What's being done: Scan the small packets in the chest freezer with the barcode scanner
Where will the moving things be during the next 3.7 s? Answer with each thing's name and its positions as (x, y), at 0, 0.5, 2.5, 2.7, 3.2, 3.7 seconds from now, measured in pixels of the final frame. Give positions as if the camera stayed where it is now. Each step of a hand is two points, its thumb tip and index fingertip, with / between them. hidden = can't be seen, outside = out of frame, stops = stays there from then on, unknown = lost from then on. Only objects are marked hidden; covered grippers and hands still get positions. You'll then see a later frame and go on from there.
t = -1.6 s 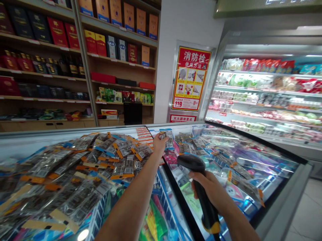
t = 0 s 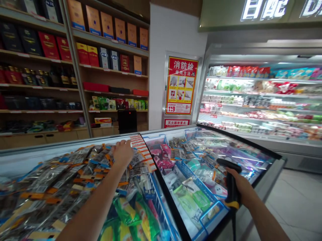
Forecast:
black and yellow barcode scanner: (231, 181) (228, 186) (221, 176) (221, 175) (219, 176) (199, 182)
small orange-edged snack packet: hidden hidden (175, 154) (175, 154) (174, 153) (174, 145)
left hand: (133, 147)/(133, 142) (182, 155)/(178, 151) (133, 145)/(130, 138) (147, 143)/(145, 137) (175, 157)/(172, 153) (174, 148)/(175, 147)
right hand: (224, 168)/(225, 173) (221, 170)/(220, 179) (215, 163)/(217, 169) (214, 162)/(216, 167) (214, 163)/(215, 168) (191, 168)/(192, 177)

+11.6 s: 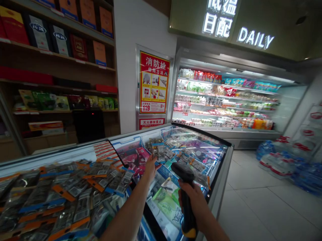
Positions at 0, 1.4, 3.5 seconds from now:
black and yellow barcode scanner: (186, 195) (170, 182) (174, 195)
small blue-edged snack packet: (159, 153) (151, 148) hidden
left hand: (158, 156)/(156, 151) (148, 151)/(147, 149) unknown
right hand: (180, 179)/(179, 184) (166, 171)/(165, 174) (168, 179)/(166, 186)

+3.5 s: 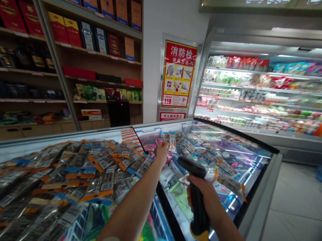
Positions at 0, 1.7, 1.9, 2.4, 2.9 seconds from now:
black and yellow barcode scanner: (197, 194) (188, 185) (190, 183) (195, 190) (202, 172)
right hand: (191, 174)/(187, 181) (183, 167)/(183, 175) (183, 166)/(183, 173) (189, 170)/(185, 178) (192, 154)/(191, 163)

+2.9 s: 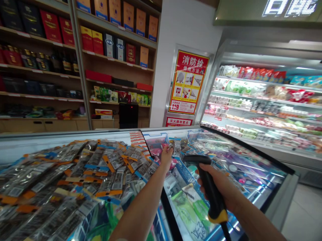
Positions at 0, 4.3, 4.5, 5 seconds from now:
black and yellow barcode scanner: (208, 185) (237, 195) (241, 201) (226, 209)
small blue-edged snack packet: hidden (182, 169) (182, 167) (182, 161)
left hand: (173, 148)/(172, 148) (188, 165)/(192, 164) (189, 164)/(189, 160) (181, 161)/(179, 154)
right hand: (199, 165)/(198, 174) (230, 178)/(227, 181) (234, 183)/(231, 188) (216, 187)/(214, 194)

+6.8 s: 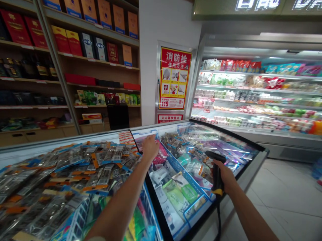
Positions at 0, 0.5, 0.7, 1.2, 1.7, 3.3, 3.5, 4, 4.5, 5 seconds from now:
black and yellow barcode scanner: (217, 172) (205, 162) (195, 161) (182, 172) (196, 167) (227, 174) (209, 173) (200, 175) (194, 180) (197, 183)
small blue-edged snack packet: hidden (167, 137) (167, 139) (159, 141) (150, 136) hidden hidden hidden hidden hidden
small orange-edged snack packet: hidden hidden hidden hidden hidden (190, 166) (179, 164) (169, 158) (167, 149) (166, 150)
left hand: (157, 142)/(155, 136) (175, 145)/(172, 140) (169, 144)/(168, 142) (161, 144)/(161, 142) (148, 137)/(149, 136) (187, 165)/(194, 165) (181, 162)/(178, 156) (171, 163)/(171, 150) (167, 158)/(165, 143) (165, 158)/(165, 142)
right hand: (212, 160)/(212, 164) (204, 153)/(203, 158) (191, 152)/(190, 155) (179, 158)/(176, 164) (192, 157)/(190, 161) (222, 162)/(221, 166) (204, 161)/(204, 165) (195, 162)/(194, 166) (188, 165)/(186, 170) (190, 167)/(188, 173)

